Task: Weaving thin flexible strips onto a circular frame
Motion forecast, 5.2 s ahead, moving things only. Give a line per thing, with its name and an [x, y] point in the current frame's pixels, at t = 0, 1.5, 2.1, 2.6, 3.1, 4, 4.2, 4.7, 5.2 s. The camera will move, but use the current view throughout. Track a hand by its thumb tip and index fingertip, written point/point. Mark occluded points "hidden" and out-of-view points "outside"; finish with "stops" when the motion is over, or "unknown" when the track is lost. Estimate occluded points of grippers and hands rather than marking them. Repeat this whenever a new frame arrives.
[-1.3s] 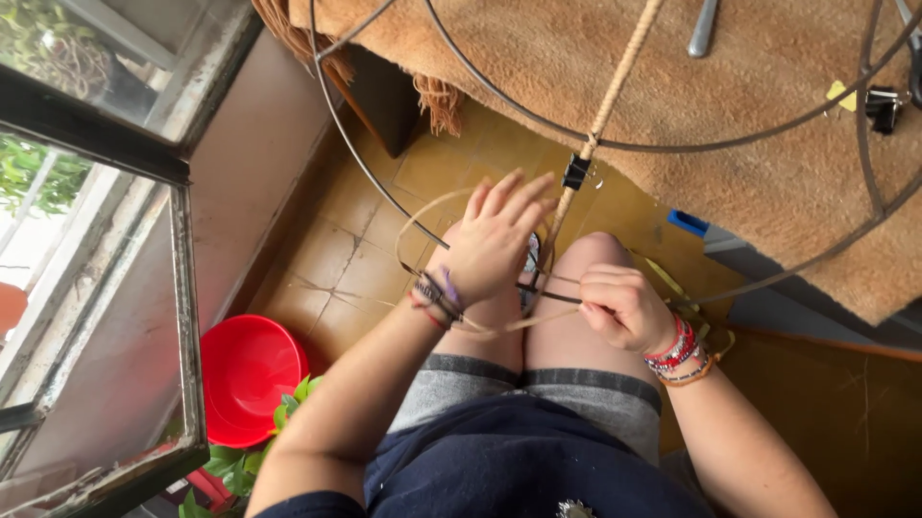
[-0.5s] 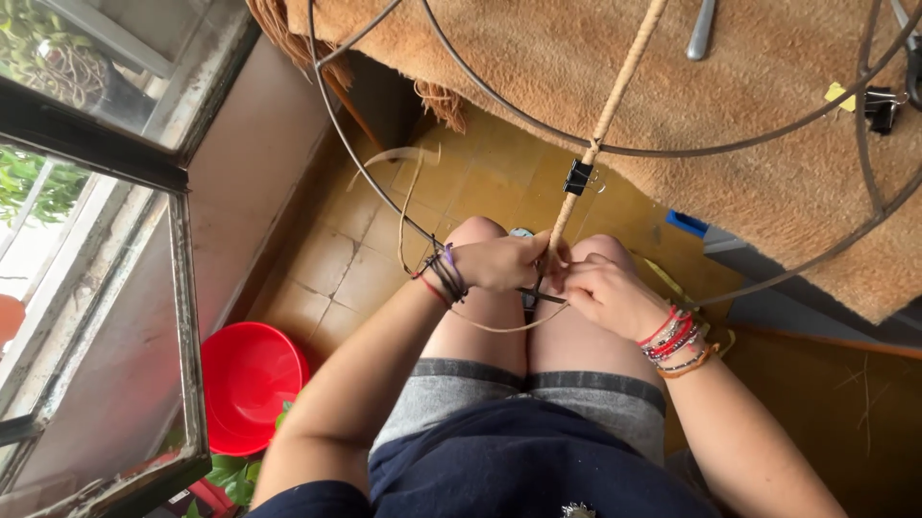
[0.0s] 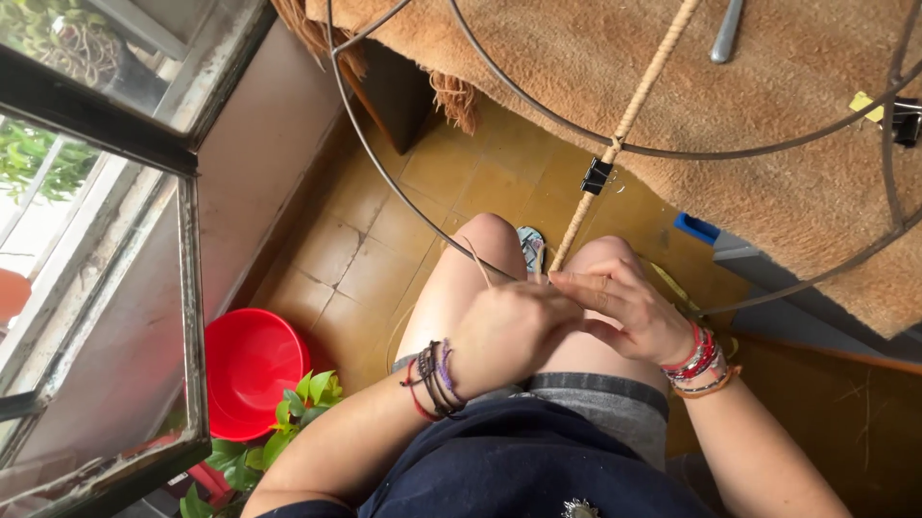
thin tan weaving strip: [483, 270] [418, 227] [360, 258] [430, 232] [464, 114] [417, 245] [428, 265] [412, 248] [430, 369]
left hand: [572, 319]/[562, 322] [550, 281]/[561, 266] [502, 293]/[502, 292] [330, 187]/[323, 193] [425, 190]/[436, 138] [539, 286]/[524, 295] [584, 348]/[564, 342] [279, 165]/[287, 195] [435, 202]/[431, 151]
right hand: [575, 325]/[558, 291] [578, 284]/[575, 292] [578, 322]/[572, 320] [600, 306]/[591, 317] [598, 300]/[599, 320] [573, 313]/[568, 284] [571, 333]/[549, 305] [576, 328]/[570, 321] [605, 319]/[599, 323]

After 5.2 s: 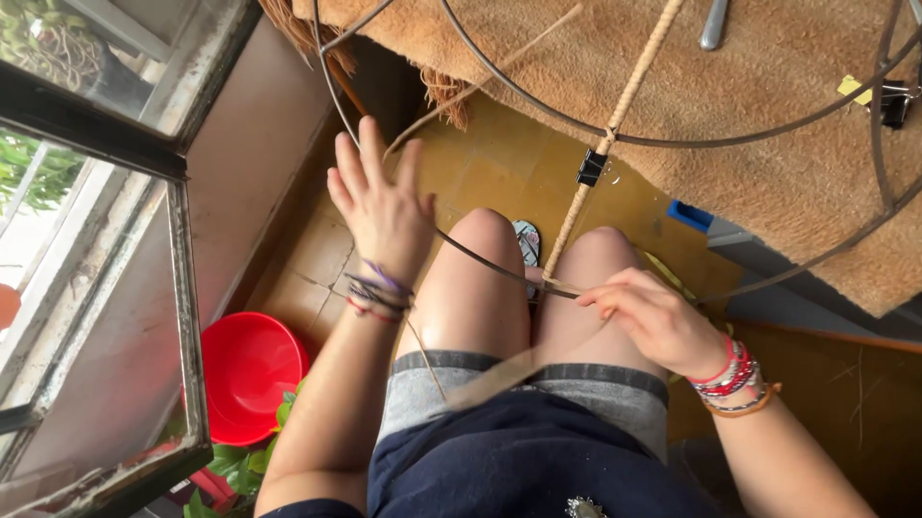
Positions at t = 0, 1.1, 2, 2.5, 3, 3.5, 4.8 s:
thin tan weaving strip: [429, 367] [432, 257] [428, 332] [359, 235] [360, 266] [545, 285] [436, 395]
left hand: [429, 199]/[423, 147] [552, 343]/[544, 341] [417, 179]/[426, 172] [527, 270]/[533, 260] [531, 280]/[548, 280] [529, 285]/[516, 269] [398, 153]/[399, 162]
right hand: [603, 312]/[596, 316] [558, 327]/[555, 320] [571, 327]/[564, 324] [597, 284]/[605, 301] [571, 289]/[587, 295] [607, 295]/[580, 284] [543, 322]/[530, 295]

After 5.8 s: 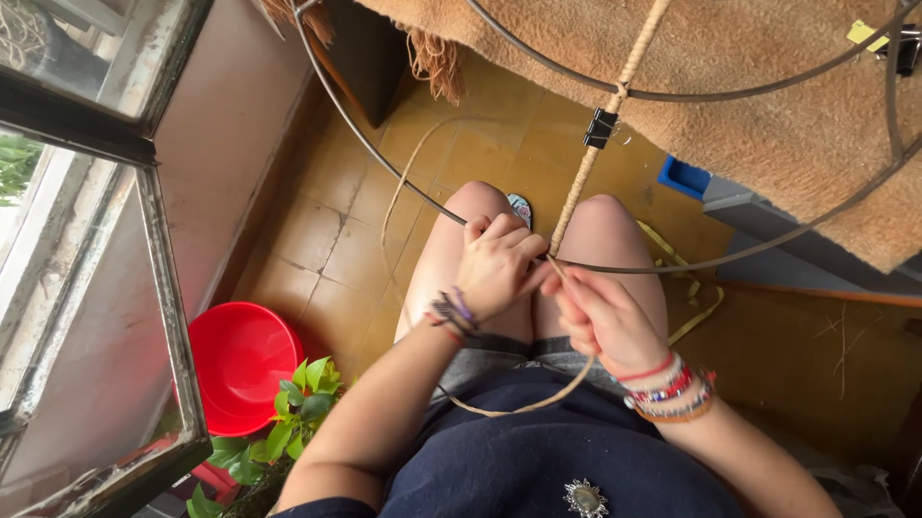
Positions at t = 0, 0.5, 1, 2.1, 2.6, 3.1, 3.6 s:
thin tan weaving strip: [454, 400] [466, 358] [462, 217] [480, 176] [466, 161] [458, 152] [460, 146]
left hand: [558, 273]/[536, 260] [537, 262]/[539, 232] [549, 252]/[541, 275] [477, 222]/[474, 242] [575, 163]/[580, 189] stops
right hand: [563, 279]/[546, 288] [563, 230]/[559, 251] [595, 225]/[596, 226] [577, 236]/[607, 218] [615, 316]/[607, 298] [611, 142]/[611, 119] [620, 167]/[621, 165]

